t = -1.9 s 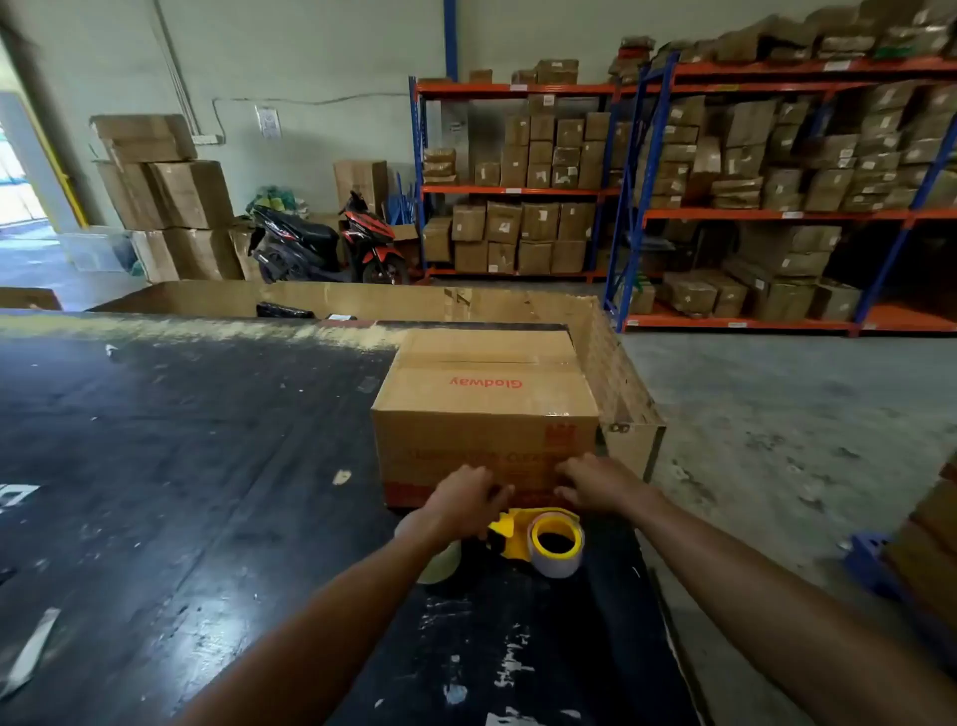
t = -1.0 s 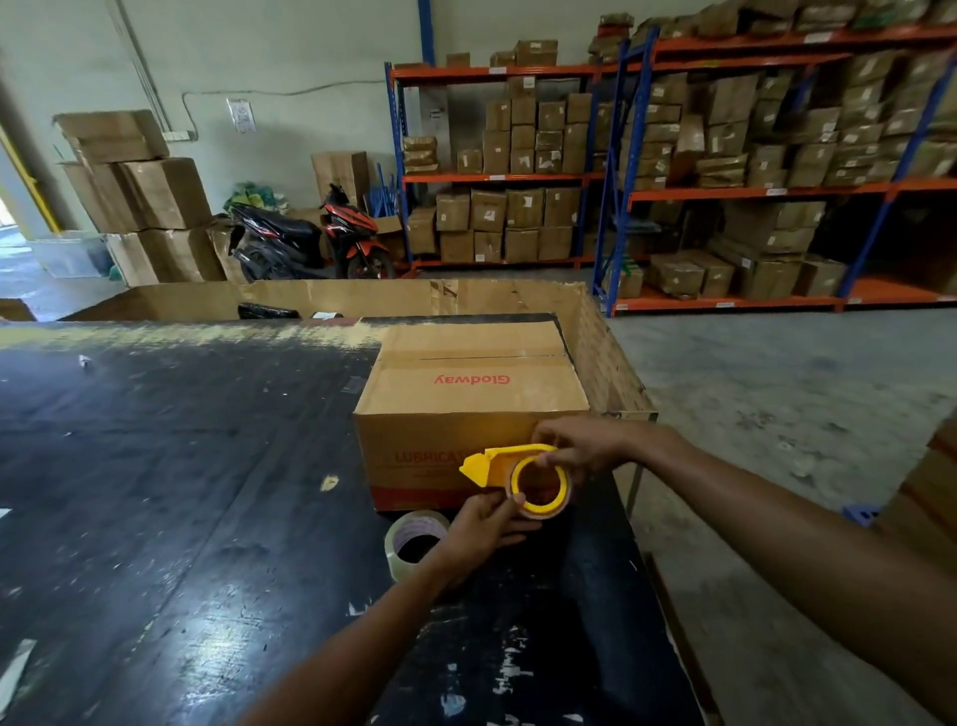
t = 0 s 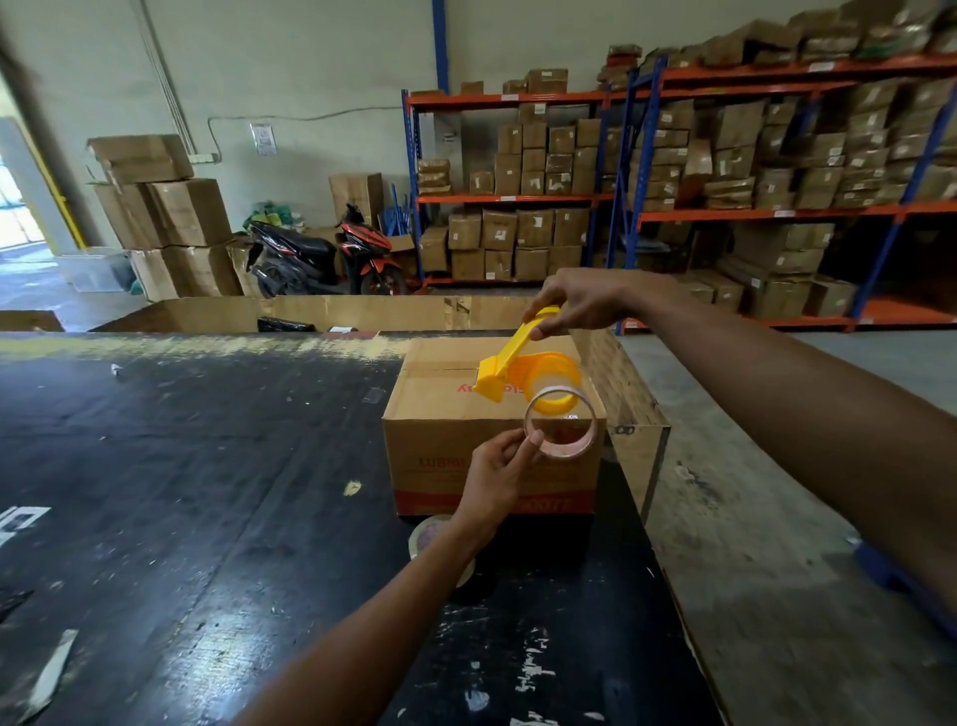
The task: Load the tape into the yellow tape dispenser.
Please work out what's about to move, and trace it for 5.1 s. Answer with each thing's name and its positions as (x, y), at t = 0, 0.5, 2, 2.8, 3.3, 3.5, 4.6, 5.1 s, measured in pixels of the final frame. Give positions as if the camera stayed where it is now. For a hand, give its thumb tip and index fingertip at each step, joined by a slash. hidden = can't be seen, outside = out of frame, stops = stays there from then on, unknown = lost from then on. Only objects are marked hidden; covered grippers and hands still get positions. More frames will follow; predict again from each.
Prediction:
yellow tape dispenser: (526, 374) (531, 356) (483, 376) (493, 377) (482, 371) (476, 356) (514, 368) (510, 372)
empty white tape core: (561, 424) (573, 534) (561, 541) stops
clear packing tape roll: (438, 549) (438, 549) (443, 543) (525, 400) (512, 395) (503, 380) (554, 398) (549, 403)
left hand: (536, 433)/(546, 432) (555, 523)/(551, 553) (464, 570)/(448, 533) (553, 438)/(488, 377) (541, 430)/(471, 374) (532, 415)/(461, 362) (495, 413)/(495, 392) (495, 411)/(494, 396)
right hand: (530, 332)/(521, 322) (538, 307)/(525, 300) (489, 335)/(482, 330) (515, 336)/(506, 330) (519, 320)/(511, 317) (522, 331)/(507, 319) (540, 380)/(512, 349) (530, 385)/(503, 354)

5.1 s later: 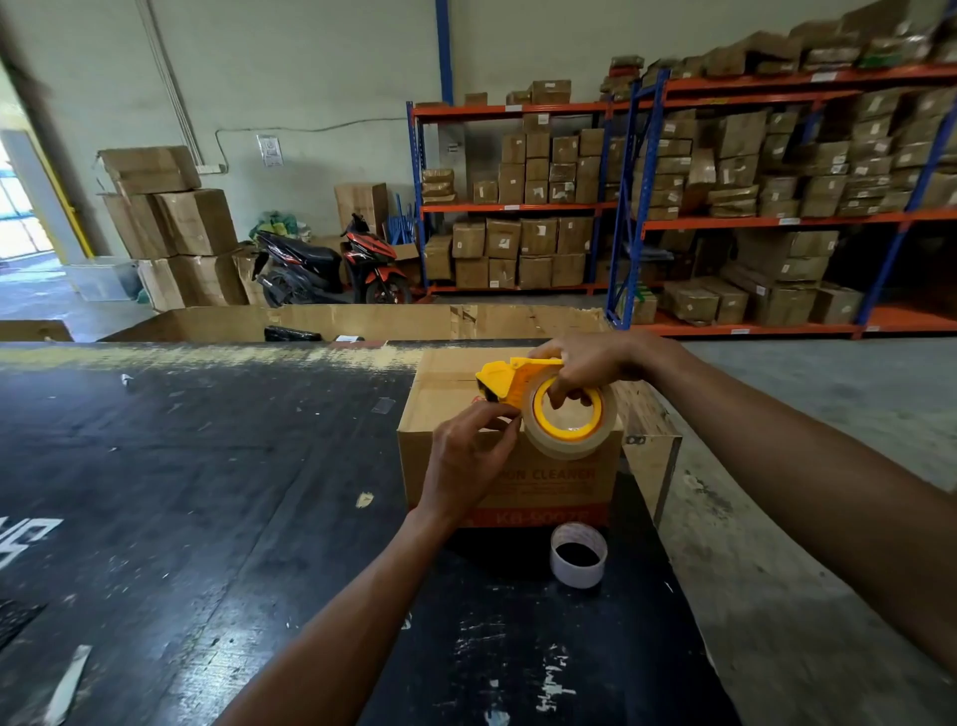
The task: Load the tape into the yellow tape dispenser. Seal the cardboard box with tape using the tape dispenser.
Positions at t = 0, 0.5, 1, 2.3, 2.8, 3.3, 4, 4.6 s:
yellow tape dispenser: (531, 386) (529, 385) (530, 387) (592, 378) (602, 347) (587, 337) (559, 370) (557, 381)
clear packing tape roll: (568, 416) (568, 417) (566, 420) (624, 421) (623, 390) (600, 377) (586, 404) (583, 396)
left hand: (514, 424)/(513, 410) (518, 421)/(511, 413) (502, 420)/(498, 414) (539, 359)/(542, 366) (561, 336)/(567, 344) (565, 327)/(568, 334) (556, 356)/(559, 362) (555, 361)/(557, 360)
right hand: (549, 398)/(520, 367) (549, 399)/(527, 383) (546, 405)/(532, 393) (604, 393)/(578, 329) (606, 361)/(595, 296) (587, 353)/(595, 296) (555, 370)/(581, 368) (551, 370)/(579, 360)

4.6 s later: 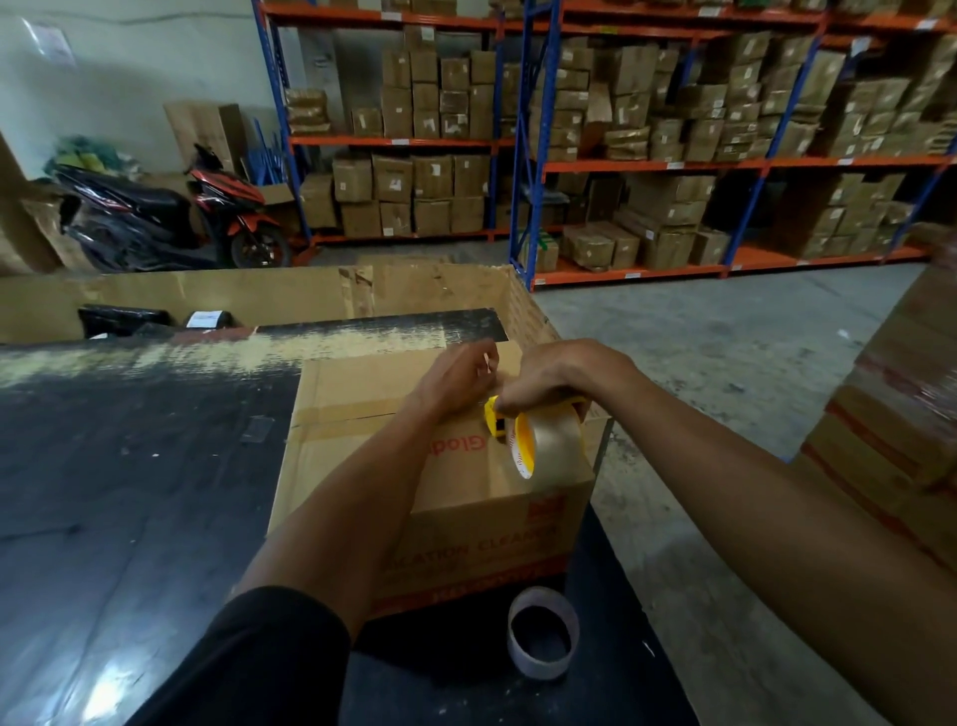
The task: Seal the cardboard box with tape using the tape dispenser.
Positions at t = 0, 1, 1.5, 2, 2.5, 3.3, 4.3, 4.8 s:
yellow tape dispenser: (505, 424) (513, 442) (529, 468) (534, 479) (542, 496) (562, 572) (376, 679) (360, 683)
clear packing tape roll: (544, 443) (547, 459) (568, 490) (571, 504) (578, 525) (602, 587) (418, 689) (404, 691)
left hand: (490, 372)/(492, 370) (491, 413)/(494, 376) (498, 417)/(492, 373) (507, 421)/(498, 378) (514, 434)/(505, 388) (518, 427)/(506, 389) (343, 449)/(334, 419) (340, 458)/(336, 428)
right hand: (497, 411)/(532, 388) (500, 417)/(527, 384) (505, 456)/(548, 411) (509, 466)/(552, 418) (519, 486)/(557, 437) (560, 534)/(582, 520) (397, 666)/(377, 625) (386, 660)/(375, 638)

